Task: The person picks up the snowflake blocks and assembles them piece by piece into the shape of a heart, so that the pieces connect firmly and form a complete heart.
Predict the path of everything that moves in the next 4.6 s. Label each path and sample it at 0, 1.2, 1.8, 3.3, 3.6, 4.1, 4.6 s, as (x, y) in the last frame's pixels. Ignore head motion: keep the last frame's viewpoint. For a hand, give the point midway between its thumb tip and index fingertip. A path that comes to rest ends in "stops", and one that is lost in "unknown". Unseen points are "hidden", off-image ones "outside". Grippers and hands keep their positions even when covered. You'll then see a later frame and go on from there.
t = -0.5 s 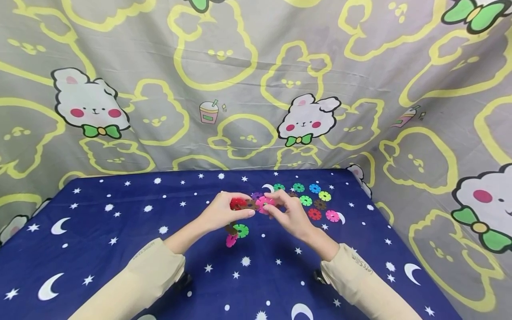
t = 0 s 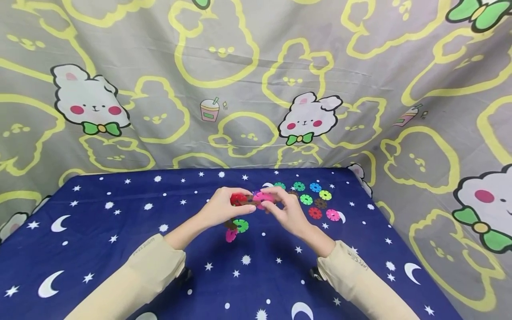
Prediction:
snowflake block chain: (236, 212) (231, 218) stops
pink snowflake block: (262, 199) (252, 196) (246, 196) (247, 199) (247, 200) (245, 199) (250, 200)
light green snowflake block: (269, 201) (269, 201) (269, 201) (271, 209) (278, 214) (280, 211) (270, 199)
left hand: (255, 204) (251, 195) (245, 194) (245, 197) (245, 197) (244, 197) (249, 199)
right hand: (263, 199) (266, 196) (284, 202) (270, 209) (275, 219) (278, 207) (270, 192)

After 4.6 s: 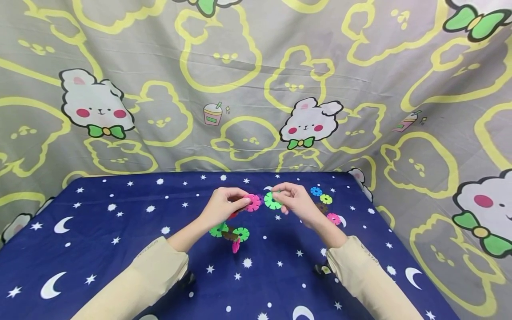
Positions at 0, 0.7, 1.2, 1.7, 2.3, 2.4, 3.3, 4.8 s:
snowflake block chain: (230, 220) (231, 220) (229, 222) (231, 221) (233, 219) (236, 218) (243, 204) (230, 215)
pink snowflake block: (253, 203) (252, 204) (249, 205) (252, 204) (249, 201) (249, 200) (248, 197) (237, 204)
light green snowflake block: (273, 201) (265, 200) (262, 203) (261, 201) (260, 197) (261, 198) (261, 196) (249, 196)
right hand: (272, 195) (268, 194) (264, 198) (263, 195) (265, 195) (266, 195) (266, 197) (315, 219)

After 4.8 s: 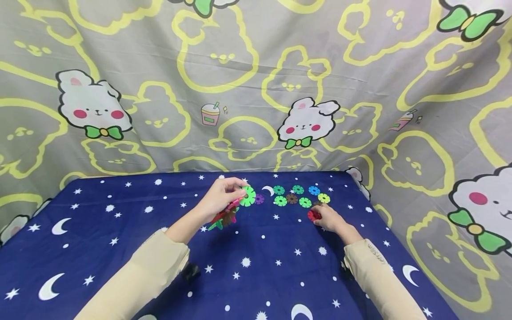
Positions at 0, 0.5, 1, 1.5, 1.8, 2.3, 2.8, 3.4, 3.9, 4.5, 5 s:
snowflake block chain: (228, 214) (226, 215) (227, 216) (228, 219) (228, 219) (227, 219) (229, 222) (230, 227) (217, 227) (215, 224) (213, 224)
pink snowflake block: (235, 204) (234, 204) (236, 206) (239, 209) (238, 209) (238, 210) (236, 211) (235, 213) (234, 214) (233, 212) (230, 212)
light green snowflake block: (247, 196) (248, 197) (251, 200) (252, 205) (251, 208) (251, 209) (252, 207) (250, 205) (246, 206) (245, 204) (243, 203)
red snowflake block: (314, 215) (300, 206) (271, 194) (266, 196) (264, 199) (261, 201) (262, 196) (260, 195) (259, 201) (257, 201) (254, 199)
left hand: (247, 191) (249, 192) (253, 193) (255, 198) (255, 200) (255, 201) (255, 198) (260, 192) (259, 194) (259, 195) (255, 193)
right hand: (313, 218) (300, 205) (276, 192) (267, 197) (265, 201) (263, 202) (268, 199) (265, 197) (261, 204) (263, 205) (316, 205)

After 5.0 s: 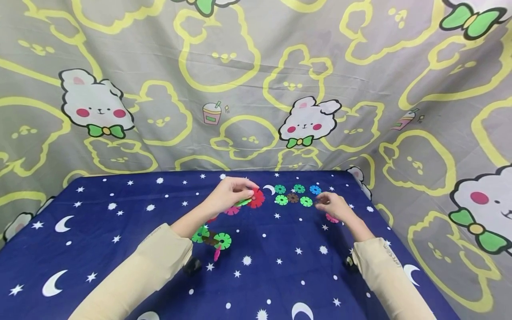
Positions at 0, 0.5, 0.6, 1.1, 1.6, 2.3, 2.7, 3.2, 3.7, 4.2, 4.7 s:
snowflake block chain: (214, 222) (213, 223) (213, 224) (213, 224) (216, 226) (217, 227) (217, 229) (247, 190) (234, 203) (226, 215) (231, 218)
pink snowflake block: (231, 211) (230, 210) (230, 211) (230, 212) (234, 214) (235, 216) (238, 217) (270, 188) (250, 210) (235, 230) (239, 235)
light green snowflake block: (244, 202) (242, 201) (243, 202) (243, 203) (248, 206) (249, 209) (251, 208) (281, 187) (258, 216) (244, 240) (244, 245)
red snowflake block: (255, 198) (254, 198) (254, 198) (254, 199) (259, 203) (259, 207) (264, 207) (293, 192) (268, 217) (250, 244) (249, 251)
pink snowflake block: (332, 218) (330, 214) (321, 212) (281, 196) (272, 199) (265, 203) (264, 205) (299, 190) (274, 228) (257, 257) (256, 263)
left hand: (256, 192) (254, 192) (255, 193) (255, 193) (259, 196) (262, 202) (265, 201) (247, 186) (244, 186) (247, 193) (257, 194)
right hand: (317, 204) (332, 219) (322, 215) (281, 194) (273, 198) (269, 206) (274, 204) (298, 190) (273, 219) (267, 206) (265, 209)

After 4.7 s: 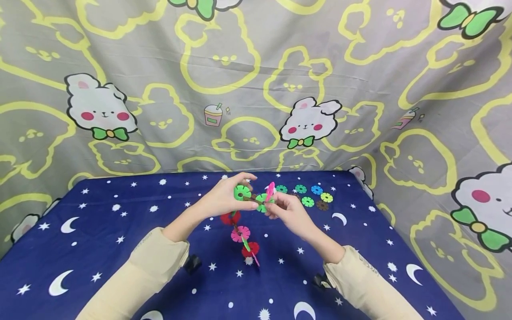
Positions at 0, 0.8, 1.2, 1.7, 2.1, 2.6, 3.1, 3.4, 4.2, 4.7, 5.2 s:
snowflake block chain: (232, 218) (224, 222) (223, 220) (219, 221) (218, 221) (219, 220) (220, 221) (221, 221) (222, 220) (226, 226) (229, 226)
pink snowflake block: (240, 235) (230, 236) (232, 237) (228, 239) (227, 238) (228, 235) (229, 239) (230, 239) (231, 240) (236, 248) (241, 243)
light green snowflake block: (246, 244) (234, 246) (237, 249) (234, 250) (231, 249) (233, 246) (235, 248) (235, 249) (236, 251) (242, 261) (247, 253)
red snowflake block: (250, 250) (238, 250) (241, 253) (238, 255) (236, 254) (238, 250) (239, 254) (240, 254) (241, 256) (249, 268) (253, 258)
pink snowflake block: (256, 260) (243, 259) (247, 263) (243, 265) (240, 263) (243, 259) (245, 262) (245, 263) (246, 265) (255, 280) (260, 268)
light green snowflake block: (308, 202) (308, 202) (308, 202) (308, 202) (305, 201) (298, 195) (280, 183) (273, 188) (264, 193) (262, 191) (263, 188)
left hand: (258, 194) (266, 200) (265, 199) (263, 202) (261, 203) (261, 201) (262, 202) (264, 205) (260, 210) (261, 211) (262, 196)
right hand: (266, 209) (259, 213) (259, 209) (302, 193) (306, 202) (300, 196) (283, 179) (278, 184) (267, 188) stops

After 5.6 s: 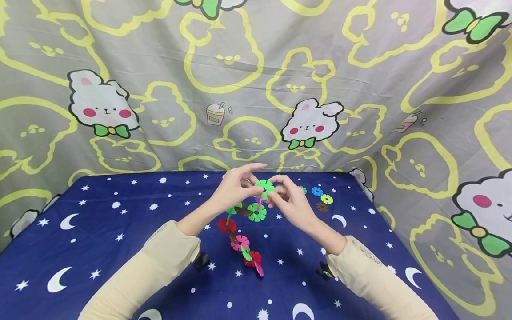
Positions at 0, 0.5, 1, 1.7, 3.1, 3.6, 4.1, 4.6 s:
pink snowflake block: (259, 269) (256, 267) (250, 266) (251, 268) (259, 270) (262, 276) (266, 279) (265, 263)
light green snowflake block: (283, 200) (283, 200) (282, 202) (285, 217) (270, 188) stops
right hand: (268, 189) (278, 189) (280, 205) (285, 217) (274, 190) stops

